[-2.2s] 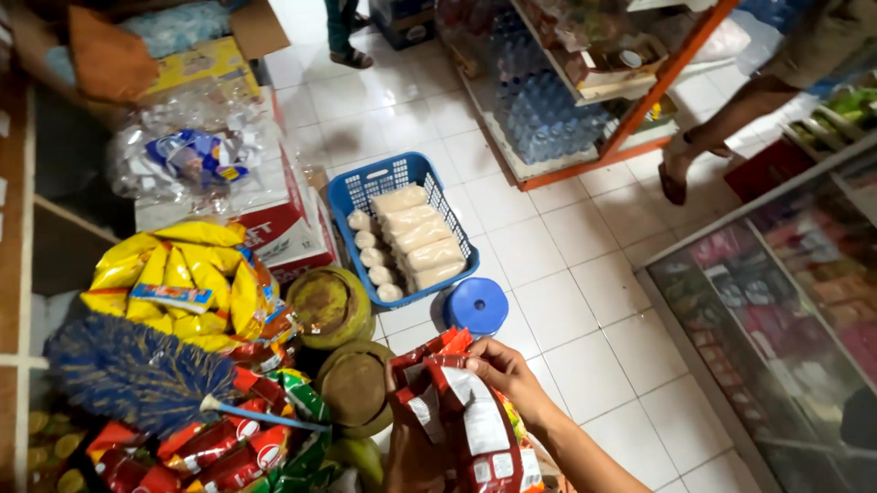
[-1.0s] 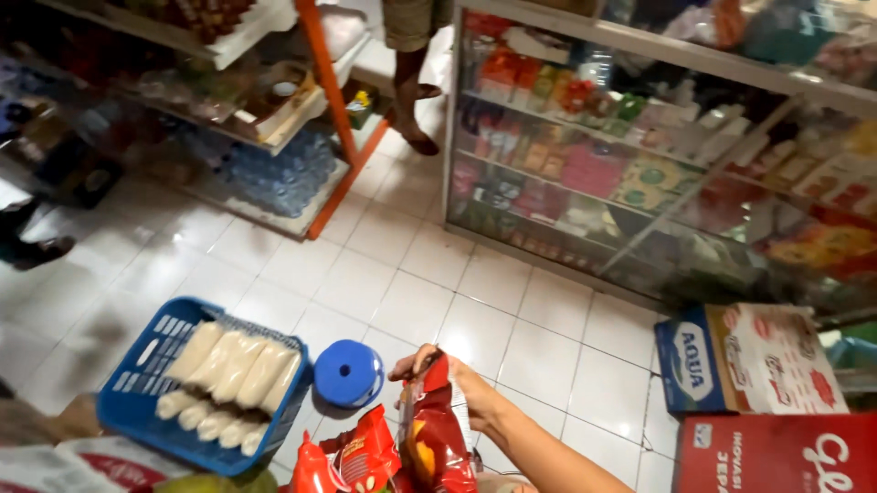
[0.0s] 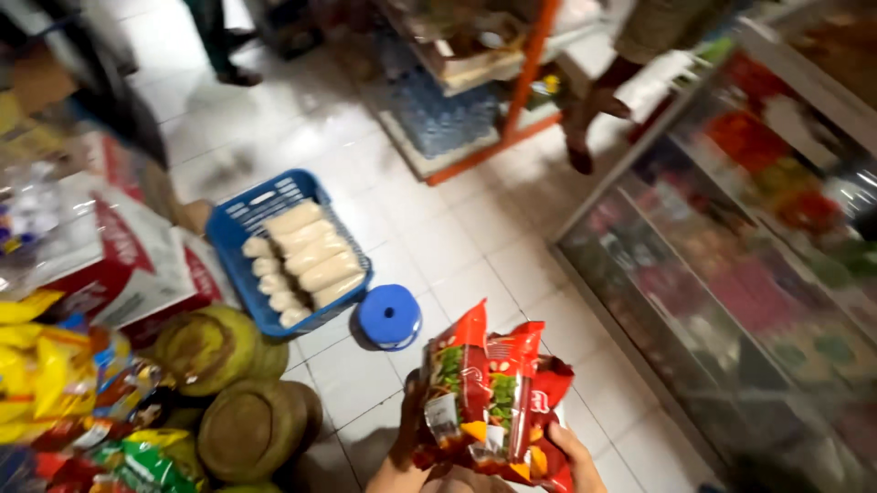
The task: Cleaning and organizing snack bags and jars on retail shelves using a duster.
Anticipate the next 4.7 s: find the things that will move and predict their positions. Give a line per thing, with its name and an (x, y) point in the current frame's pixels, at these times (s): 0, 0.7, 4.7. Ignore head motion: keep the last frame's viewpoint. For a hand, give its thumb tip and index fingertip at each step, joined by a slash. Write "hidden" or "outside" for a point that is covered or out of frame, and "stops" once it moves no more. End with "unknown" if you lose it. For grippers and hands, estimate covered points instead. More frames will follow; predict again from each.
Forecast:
red snack bag: (547, 418) (496, 171) outside
red snack bag: (508, 394) (481, 202) outside
red snack bag: (456, 386) (441, 209) outside
left hand: (422, 437)/(461, 431) (399, 207)/(432, 197) outside
right hand: (554, 422)/(528, 404) (508, 179)/(488, 191) outside

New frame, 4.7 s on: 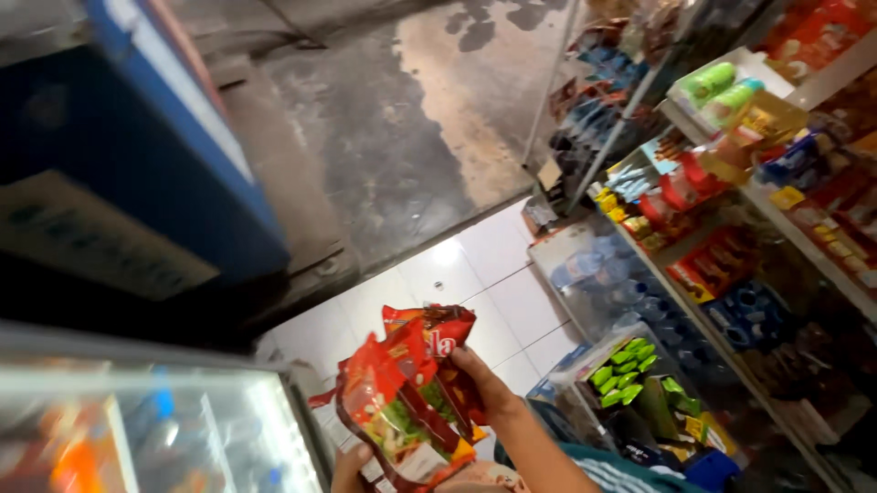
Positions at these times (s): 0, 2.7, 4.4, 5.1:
red snack bag: (447, 349) outside outside outside
red snack bag: (436, 397) (509, 42) hidden (550, 12)
red snack bag: (388, 415) (476, 70) hidden outside
left hand: (370, 443)/(369, 392) (461, 56)/(480, 71) unknown
right hand: (459, 353)/(438, 354) (547, 0)/outside outside outside

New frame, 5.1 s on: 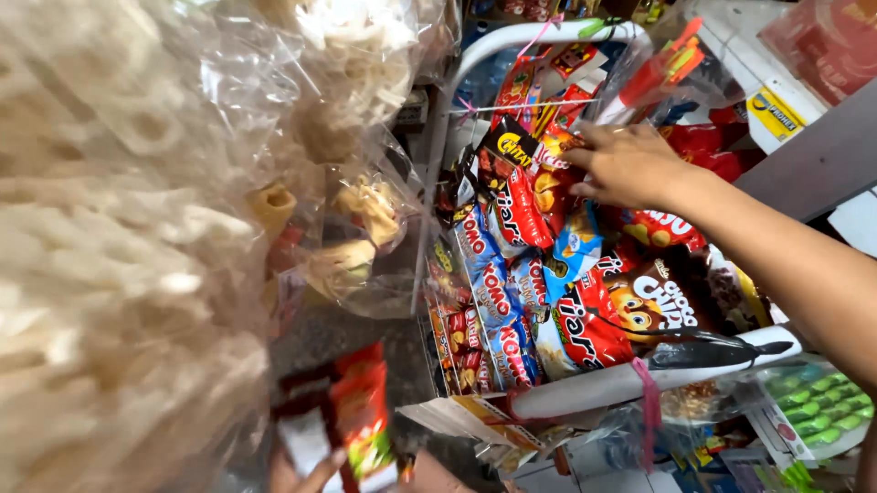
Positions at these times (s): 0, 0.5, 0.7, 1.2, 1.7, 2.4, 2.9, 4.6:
red snack bag: (552, 171) (570, 165) (570, 165) (570, 165) (570, 165) (570, 165) (570, 165) hidden
red snack bag: (364, 411) (452, 284) (470, 276) (553, 252) (583, 217) (587, 283) (574, 294) hidden
red snack bag: (318, 431) (459, 343) (467, 343) (493, 304) (518, 306) (516, 303) (522, 302) hidden
left hand: outside/(320, 458) (443, 359)/(430, 301) (453, 358)/(435, 302) (506, 352)/(477, 296) (518, 350)/(500, 288) (531, 354)/(498, 266) (539, 351)/(508, 252) outside/(337, 482)
right hand: (575, 196)/(564, 153) (492, 309)/(449, 266) (502, 298)/(474, 250) (560, 258)/(553, 174) (617, 233)/(616, 144) (623, 269)/(582, 266) (584, 284)/(568, 279) outside

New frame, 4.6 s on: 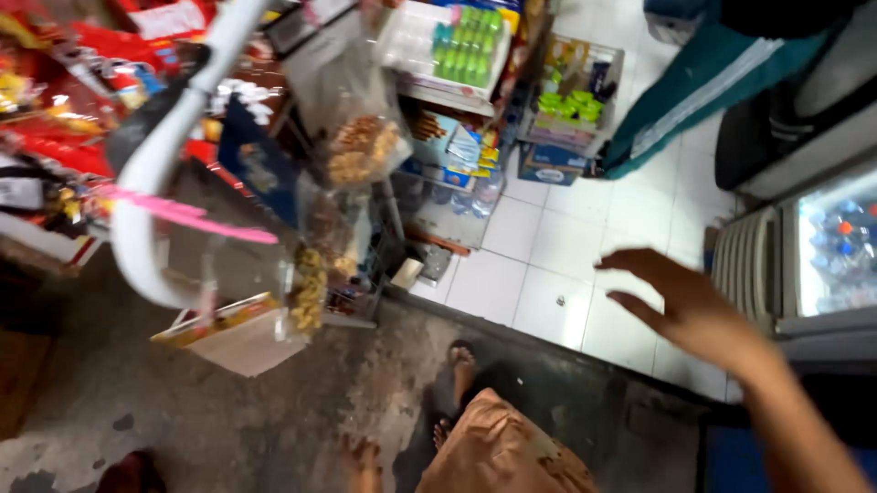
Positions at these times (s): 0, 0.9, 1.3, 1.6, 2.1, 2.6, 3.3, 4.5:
left hand: (382, 463)/(351, 459) (549, 362)/(538, 343) unknown
right hand: (610, 300)/(602, 267) (697, 464)/(696, 447) (699, 401)/(694, 387) (705, 337)/(708, 325) (794, 239)/(814, 221) (842, 176)/(860, 150) (787, 163)/(784, 157) outside

